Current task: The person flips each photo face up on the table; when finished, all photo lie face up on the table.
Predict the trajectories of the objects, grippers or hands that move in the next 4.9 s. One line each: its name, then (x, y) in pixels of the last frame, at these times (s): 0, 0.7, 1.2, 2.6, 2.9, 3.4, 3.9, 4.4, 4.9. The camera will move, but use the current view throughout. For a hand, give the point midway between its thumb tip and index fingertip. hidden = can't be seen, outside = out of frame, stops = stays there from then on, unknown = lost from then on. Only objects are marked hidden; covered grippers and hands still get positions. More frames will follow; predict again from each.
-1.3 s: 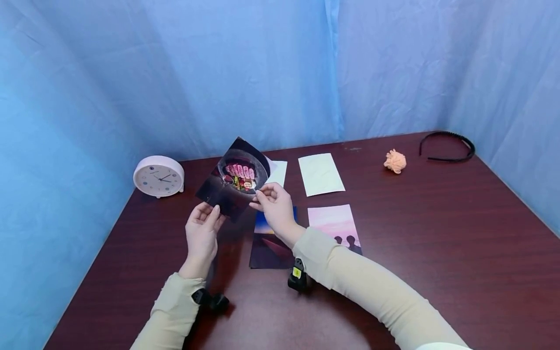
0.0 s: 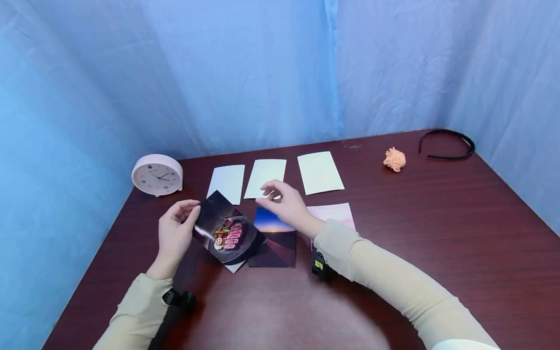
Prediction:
steak dish photo: (226, 230) (229, 233) (227, 219) (215, 236) stops
left hand: (206, 204) (212, 197) (208, 211) (205, 234) (204, 235) (202, 233) (214, 212) (256, 189) (294, 177)
right hand: (264, 195) (252, 221) (253, 212) (240, 232) (241, 231) (246, 226) (265, 214) (302, 197) (334, 176)

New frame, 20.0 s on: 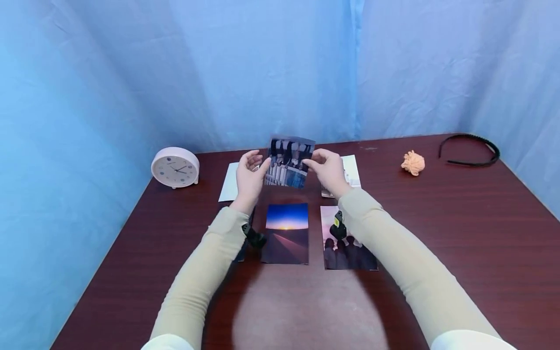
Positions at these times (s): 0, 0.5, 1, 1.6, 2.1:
business group photo: (289, 161) (301, 150) (301, 146) (305, 155) (301, 167)
left hand: (269, 154) (271, 160) (278, 162) (284, 164) (277, 164)
right hand: (309, 159) (323, 158) (320, 159) (336, 151) (340, 155)

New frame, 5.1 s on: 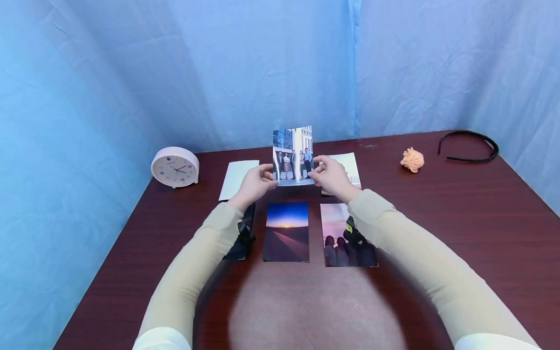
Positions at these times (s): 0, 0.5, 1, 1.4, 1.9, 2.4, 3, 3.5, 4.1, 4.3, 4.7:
business group photo: (293, 157) (294, 160) (293, 172) stops
left hand: (280, 173) (281, 174) (282, 184) (282, 186) (282, 187) (266, 179) (239, 185) (238, 189) stops
right hand: (314, 166) (314, 168) (314, 181) (313, 183) (312, 186) (308, 177) (283, 178) (261, 185) (255, 193) stops

